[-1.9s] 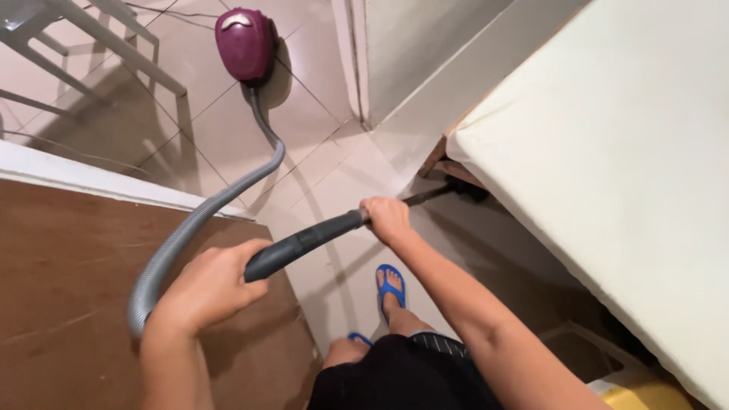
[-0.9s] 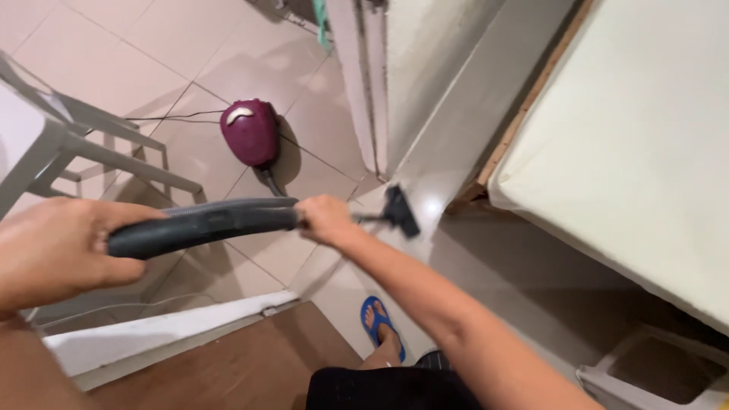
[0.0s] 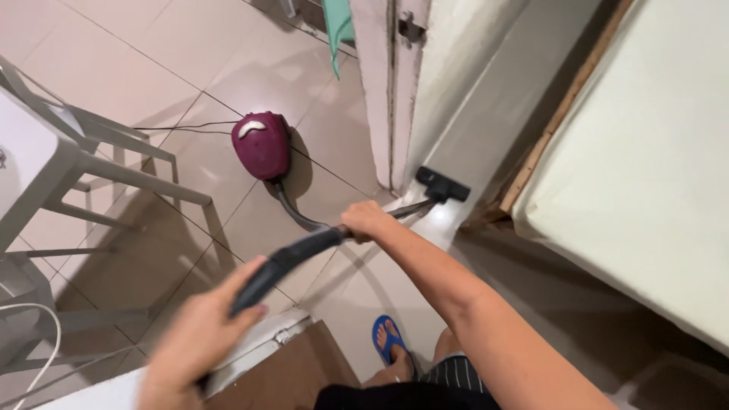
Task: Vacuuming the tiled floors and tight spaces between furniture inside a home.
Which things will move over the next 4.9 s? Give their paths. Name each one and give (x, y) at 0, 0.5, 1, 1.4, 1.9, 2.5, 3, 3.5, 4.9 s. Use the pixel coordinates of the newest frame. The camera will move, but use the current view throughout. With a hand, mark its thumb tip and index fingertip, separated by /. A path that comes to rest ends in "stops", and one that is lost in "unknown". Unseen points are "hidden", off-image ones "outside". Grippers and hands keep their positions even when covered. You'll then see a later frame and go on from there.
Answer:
vacuum wand with hose and floor head: (325, 239) (445, 158) (545, 80) outside outside outside outside outside (607, 2)
left hand: (268, 310)/(260, 258) (443, 195)/(427, 157) (547, 109)/(542, 69) (572, 33)/outside outside outside outside outside (585, 37)/(579, 32)
right hand: (362, 235)/(356, 233) (451, 169)/(451, 143) (533, 106)/(543, 72) (596, 83)/(604, 60) (612, 53)/(643, 43) (553, 15)/(559, 14) outside (562, 5)/(570, 6) (584, 103)/(609, 80)

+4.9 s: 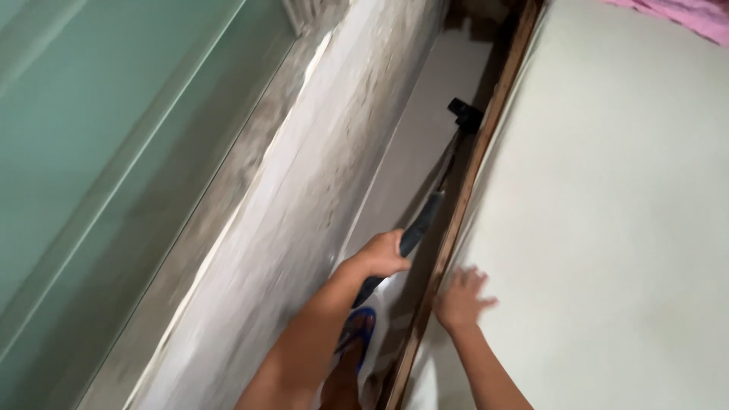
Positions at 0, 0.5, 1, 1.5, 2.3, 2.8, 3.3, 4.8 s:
vacuum wand with hose and floor head: (426, 214) (466, 136) (399, 266) outside outside (382, 219) (392, 169) outside
left hand: (407, 262)/(404, 246) (449, 174)/(446, 163) (375, 320)/(377, 307) outside outside (372, 270)/(356, 238) (382, 205)/(371, 172) outside
right hand: (436, 299)/(459, 268) (454, 309)/(470, 280) (450, 346)/(458, 311) outside/(341, 401) (308, 376)/(331, 355) (446, 315)/(461, 276) outside/(433, 386) outside

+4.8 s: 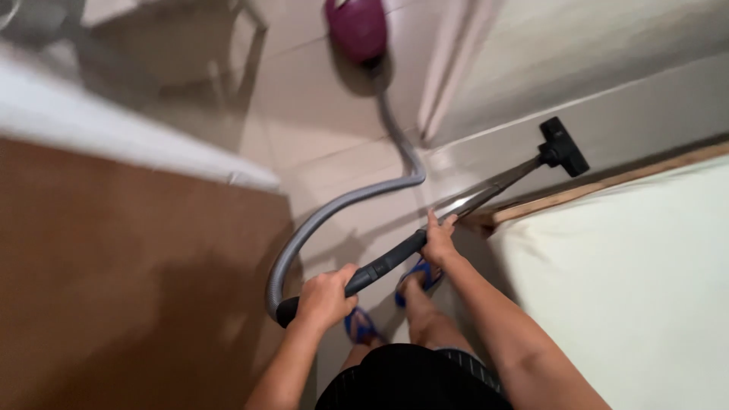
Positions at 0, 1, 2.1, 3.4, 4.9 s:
vacuum wand with hose and floor head: (404, 249) (307, 290) (214, 254) (231, 11) outside
left hand: (353, 297)/(355, 272) (231, 388)/(235, 358) (132, 363)/(129, 315) (148, 24)/(159, 10) outside
right hand: (417, 249)/(430, 209) (325, 281)/(330, 262) (243, 227)/(242, 222) (276, 28)/(269, 20) outside

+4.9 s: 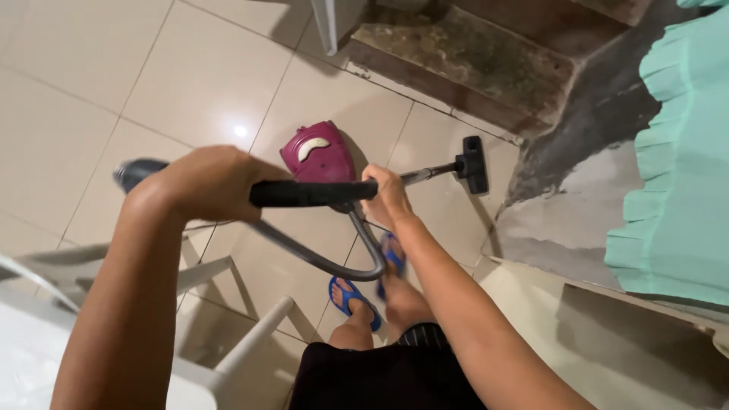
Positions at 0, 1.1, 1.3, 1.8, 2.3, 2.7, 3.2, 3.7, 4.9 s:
vacuum wand with hose and floor head: (347, 191) (361, 63) (333, 73) (316, 79) (327, 99) (366, 118) (558, 176) (728, 318) outside
left hand: (251, 212)/(294, 185) (230, 137)/(225, 133) (283, 177)/(281, 155) (303, 175)/(303, 163) (275, 174)/(262, 165) (396, 142)/(385, 112) (564, 227)/(565, 207) (695, 357)/(666, 332) outside
right hand: (360, 186)/(367, 184) (373, 76)/(380, 67) (348, 90)/(355, 76) (339, 98)/(342, 82) (352, 116)/(356, 101) (394, 143)/(399, 132) (541, 245)/(555, 232) (663, 405)/(677, 395) outside

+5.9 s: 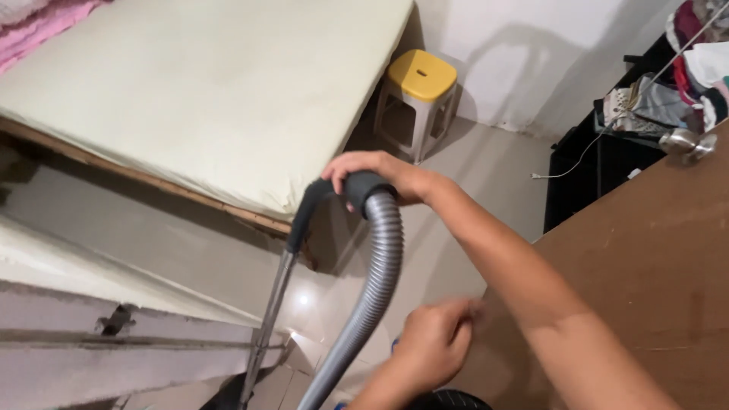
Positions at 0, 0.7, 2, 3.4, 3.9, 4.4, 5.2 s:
vacuum wand with hose and floor head: (305, 211) (404, 302) hidden hidden hidden hidden outside
brown wooden door: (627, 285) (627, 285) (652, 216) (366, 141) hidden hidden outside
left hand: (459, 316)/(458, 290) (563, 193)/(593, 182) (446, 179)/(446, 162) (65, 372)/(35, 322) outside outside outside
right hand: (356, 212)/(339, 197) (407, 326)/(388, 310) (569, 140)/(609, 108) (197, 231)/(196, 218) unknown

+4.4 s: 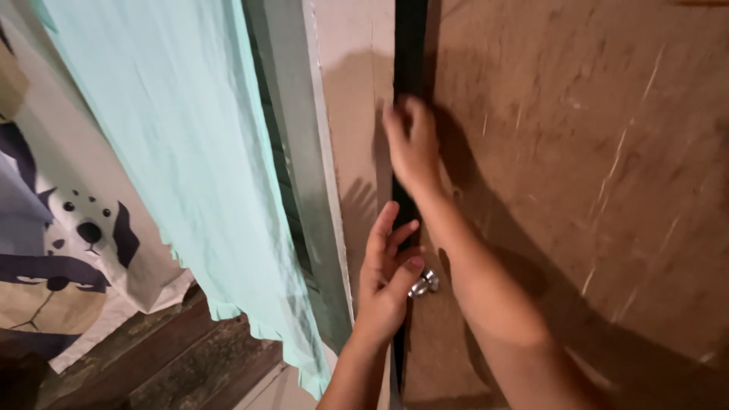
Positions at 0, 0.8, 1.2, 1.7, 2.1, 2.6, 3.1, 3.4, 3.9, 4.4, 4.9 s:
brown wooden door: (581, 194) (512, 299) (425, 366) (425, 366) hidden hidden hidden hidden hidden hidden hidden
left hand: (417, 262)/(391, 208) (377, 301)/(373, 265) (286, 335)/(284, 300) outside outside outside outside outside outside outside unknown
right hand: (390, 117)/(401, 106) (370, 363)/(360, 337) outside outside outside outside outside outside outside outside outside

